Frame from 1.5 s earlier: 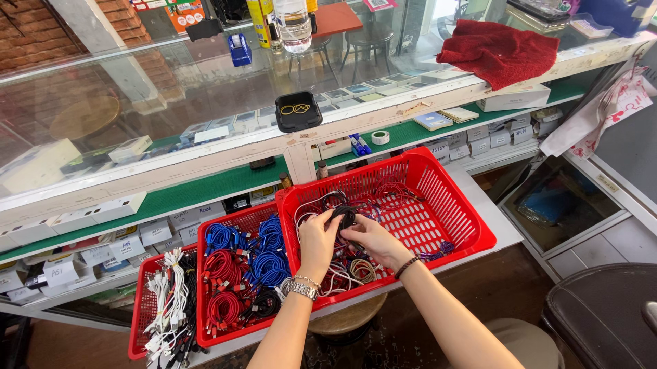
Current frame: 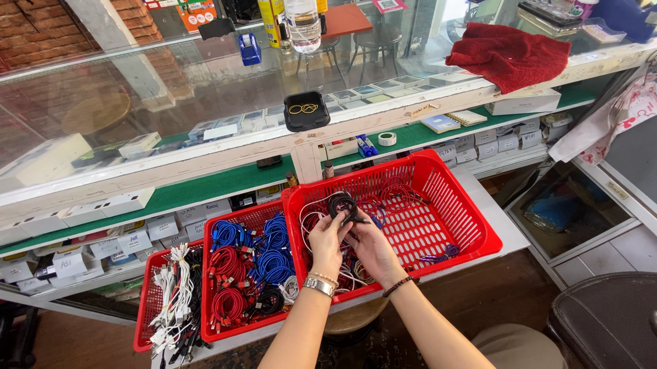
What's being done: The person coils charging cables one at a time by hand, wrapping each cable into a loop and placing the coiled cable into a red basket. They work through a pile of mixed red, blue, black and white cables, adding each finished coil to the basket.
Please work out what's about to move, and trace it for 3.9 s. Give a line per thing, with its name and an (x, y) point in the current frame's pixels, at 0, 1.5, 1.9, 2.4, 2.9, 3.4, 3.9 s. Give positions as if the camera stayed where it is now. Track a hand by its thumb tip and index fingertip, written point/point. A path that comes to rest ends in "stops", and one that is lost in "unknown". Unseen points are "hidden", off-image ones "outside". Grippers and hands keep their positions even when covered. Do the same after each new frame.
black charging cable: (342, 208) (261, 295) (277, 293) stops
black charging cable: (340, 204) (340, 204) (340, 204) (340, 204) (340, 204) (391, 209) (388, 183)
left hand: (341, 214)/(341, 212) (283, 268)/(267, 260) (295, 285)/(290, 271) (285, 247)/(282, 251) (313, 210)/(314, 214) (357, 218)/(344, 191) (349, 197)/(345, 213)
right hand: (361, 223)/(352, 208) (291, 262)/(285, 254) (292, 263)/(289, 257) (315, 241)/(314, 238) (352, 225)/(351, 218) (386, 197)/(376, 188) (441, 164)/(438, 164)

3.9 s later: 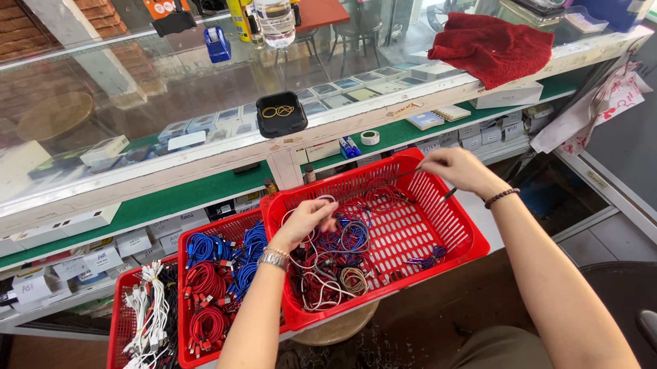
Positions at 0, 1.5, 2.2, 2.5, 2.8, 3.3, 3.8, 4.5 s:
black charging cable: (372, 188) (377, 223) (320, 178) (331, 205) (306, 173) (307, 184) (313, 189) (312, 191)
left hand: (332, 203)/(328, 220) (357, 190)/(372, 201) (323, 169)/(334, 168) (326, 200)/(334, 223) (319, 176)/(321, 179) (294, 168)/(311, 170) (302, 177)/(316, 189) (302, 175)/(318, 179)
right hand: (425, 165)/(422, 165) (370, 177)/(362, 174) (325, 232)/(315, 238) (359, 188)/(354, 189) (322, 229)/(314, 240) (315, 213)/(305, 220) (345, 181)/(337, 185) (329, 208)/(324, 218)

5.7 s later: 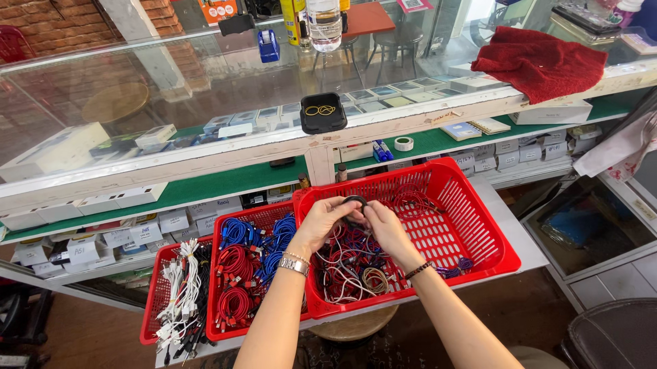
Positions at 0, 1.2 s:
black charging cable: (354, 204) (364, 214)
left hand: (349, 203)/(356, 206) (358, 215)/(360, 208)

